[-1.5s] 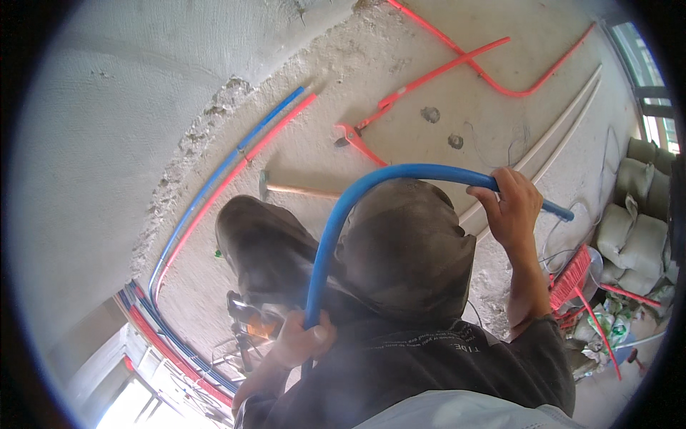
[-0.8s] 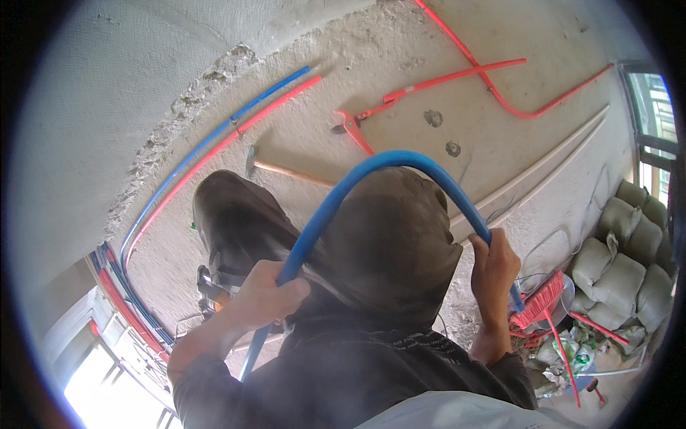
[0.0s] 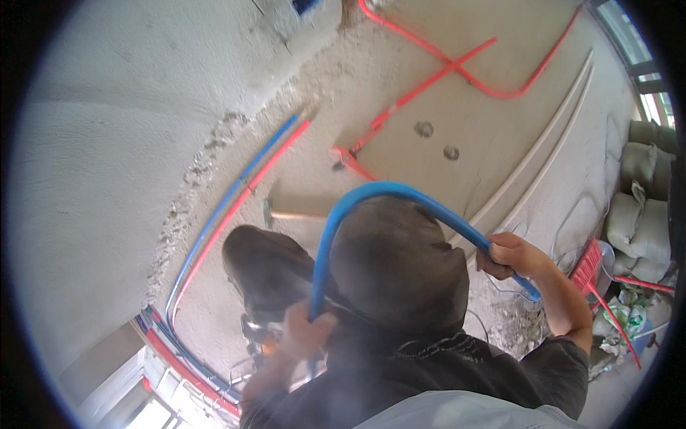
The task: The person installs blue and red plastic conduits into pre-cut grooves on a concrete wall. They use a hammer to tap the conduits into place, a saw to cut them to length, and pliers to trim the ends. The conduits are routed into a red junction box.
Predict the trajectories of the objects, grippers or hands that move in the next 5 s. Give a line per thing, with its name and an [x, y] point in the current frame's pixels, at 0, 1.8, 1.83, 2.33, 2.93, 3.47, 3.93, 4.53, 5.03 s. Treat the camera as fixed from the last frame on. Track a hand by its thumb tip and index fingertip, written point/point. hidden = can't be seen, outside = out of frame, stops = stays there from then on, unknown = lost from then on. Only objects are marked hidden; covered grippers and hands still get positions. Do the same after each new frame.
long bent blue conduit: [370, 190] hidden hidden hidden hidden outside outside hidden [273, 86]
thin blue pull wire: hidden [462, 241] [462, 241] [462, 241] [462, 241] [462, 241] [462, 241] [536, 203] [544, 247]
left hand: [330, 317]/[327, 315] [448, 96]/[445, 41] [446, 90]/[443, 37] [463, 72]/[437, 49] [433, 89]/[410, 75] [379, 118]/[344, 102] [366, 106]/[330, 97] [194, 111]/[175, 123] unknown

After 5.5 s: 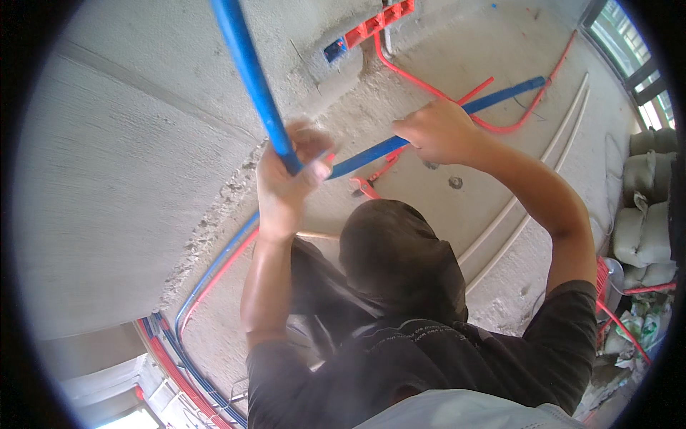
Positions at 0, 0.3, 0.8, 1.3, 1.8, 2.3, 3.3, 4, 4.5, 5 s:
long bent blue conduit: [305, 174] [322, 204] [324, 218] [270, 232] [265, 241] [290, 210] [359, 202] [337, 212] [332, 220] [318, 229]
thin blue pull wire: [527, 107] [518, 136] [528, 167] [469, 154] [509, 157] [429, 161] [429, 161] [440, 212] [415, 218] [443, 248]
left hand: [328, 158]/[306, 124] [282, 163]/[293, 202] [267, 204]/[278, 228] [168, 241]/[220, 242] [169, 251]/[221, 253] [204, 222]/[256, 221] [280, 201]/[327, 212] [277, 224]/[313, 226] [276, 245]/[311, 239] [272, 268]/[302, 256]
right hand: [416, 137]/[413, 134] [418, 161]/[418, 155] [410, 181]/[411, 174] [491, 111]/[491, 105] [533, 90]/[525, 77] [438, 146]/[426, 111] [467, 186]/[489, 177] [468, 238]/[493, 240] [460, 228]/[484, 230] [443, 214]/[469, 214]

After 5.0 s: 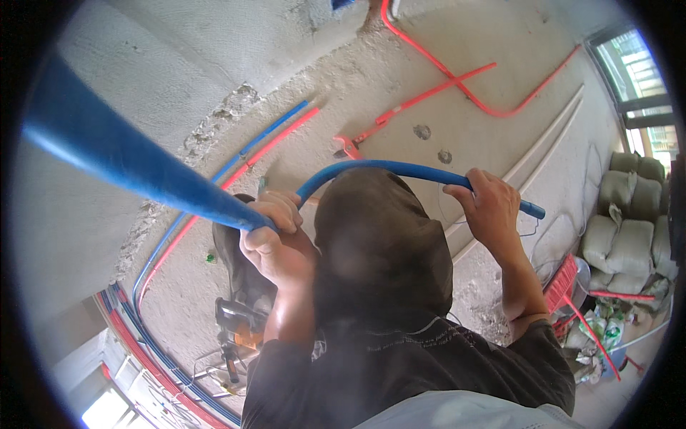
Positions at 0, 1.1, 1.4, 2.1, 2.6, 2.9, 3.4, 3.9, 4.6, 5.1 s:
long bent blue conduit: [309, 189] [304, 191] [291, 201] [292, 205] [340, 166] [331, 167] [480, 19] [381, 68] [372, 62] [373, 63]
thin blue pull wire: [530, 232] [503, 237] [525, 211] [488, 185] [484, 198] [482, 204] [480, 211] [341, 145] [335, 150] [342, 148]
left hand: [254, 243]/[288, 224] [282, 269]/[308, 250] [271, 285]/[299, 262] [244, 297]/[283, 260] [271, 209]/[314, 197] [256, 209]/[300, 195] [405, 134]/[388, 114] [307, 111]/[294, 113] [299, 118]/[293, 108] [294, 115]/[289, 106]
right hand: [449, 186]/[474, 191] [409, 174]/[435, 184] [388, 161]/[412, 160] [407, 180]/[422, 169] [402, 155]/[384, 157] [387, 160]/[374, 167] [483, 21]/[475, 30] [382, 37]/[380, 44] [371, 31]/[379, 35] [370, 32]/[377, 31]

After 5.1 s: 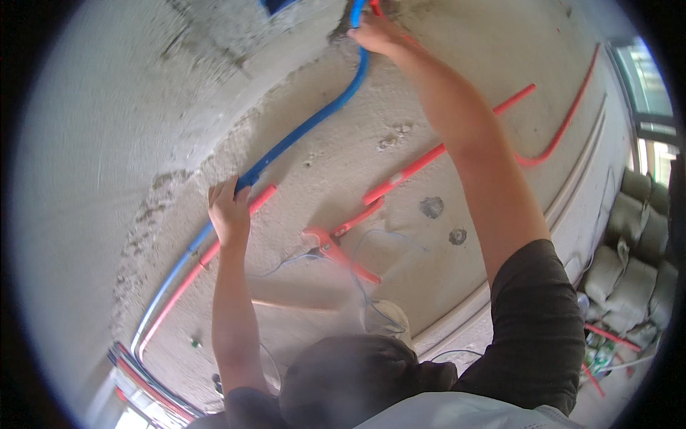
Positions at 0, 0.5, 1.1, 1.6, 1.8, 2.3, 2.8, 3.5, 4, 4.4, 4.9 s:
long bent blue conduit: [354, 88] [353, 89] [349, 106] [343, 143] [364, 117] [366, 95] [388, 75] [371, 68] [381, 25] [375, 35] [370, 36]
red pipe cutter: [334, 245] [334, 245] [334, 245] [334, 245] [331, 244] [369, 234] [530, 327] [390, 94] [359, 42] [368, 49] [377, 51]
thin blue pull wire: [316, 254] [313, 251] [294, 267] [291, 263] [312, 267] [321, 281] [343, 262] [369, 256] stops
left hand: [244, 190]/[235, 177] [246, 197]/[240, 182] [233, 214]/[228, 201] [243, 253]/[231, 237] [265, 229]/[254, 213] [305, 168]/[301, 150] [340, 138]/[345, 126] [318, 149]/[318, 128] outside outside outside
right hand: [347, 33]/[358, 28] [353, 31]/[356, 33] [344, 44]/[346, 26] [350, 142]/[347, 130] [351, 226]/[347, 221] [395, 247]/[396, 231] [546, 337]/[541, 339] [397, 119]/[398, 111] [355, 74]/[371, 60] [351, 78]/[369, 66] [354, 72]/[372, 63]

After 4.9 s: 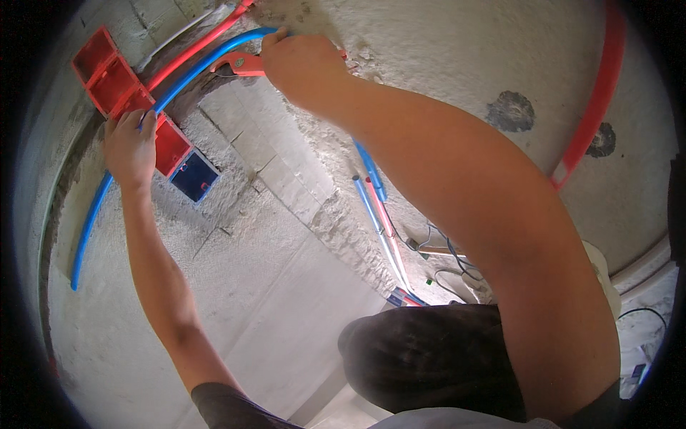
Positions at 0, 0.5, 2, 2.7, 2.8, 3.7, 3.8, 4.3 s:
long bent blue conduit: [247, 38] [252, 34] [256, 26] [237, 25] [237, 28] [378, 48] [372, 41] [322, 65]
red pipe cutter: [249, 64] [247, 64] [165, 207] [161, 193] [164, 194] [598, 3] stops
left hand: [149, 114]/[142, 114] [148, 110]/[139, 111] [128, 183]/[119, 184] [126, 183]/[117, 200] [126, 185]/[117, 201] [407, 144]/[386, 136] [405, 139]/[388, 134] [377, 148]/[354, 143]
right hand: [288, 65]/[283, 35] [292, 71]/[283, 35] [199, 235]/[195, 193] [178, 211]/[188, 183] [180, 211]/[192, 186] [238, 43]/[226, 15] [229, 45]/[225, 22] [206, 65]/[206, 48]

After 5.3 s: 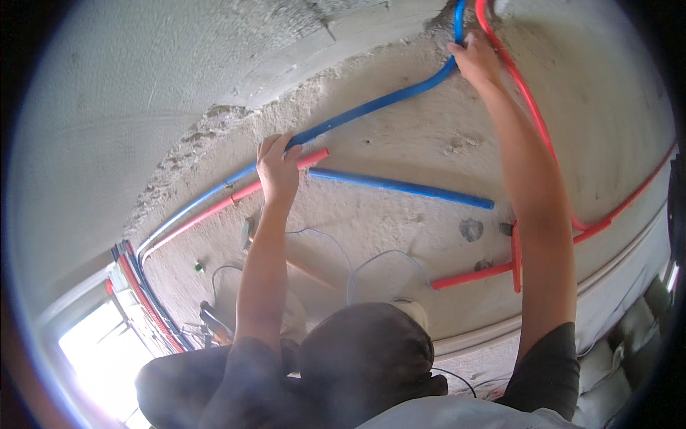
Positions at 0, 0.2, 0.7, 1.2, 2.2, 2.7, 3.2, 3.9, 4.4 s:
long bent blue conduit: [413, 91] [409, 93] [412, 90] [392, 92] [404, 102] [403, 103] [396, 109] [398, 104] [398, 104]
left hand: [298, 150]/[292, 134] [295, 149]/[289, 132] [289, 153]/[286, 138] [285, 152]/[283, 140] [298, 156]/[290, 137] [291, 158]/[285, 147] stops
right hand: [450, 42]/[465, 41] [450, 43]/[465, 45] [443, 45]/[457, 37] [440, 40]/[443, 40] [458, 32]/[472, 45] [463, 31]/[480, 47] [469, 31]/[488, 44] [461, 31]/[476, 47] [457, 31]/[472, 46]

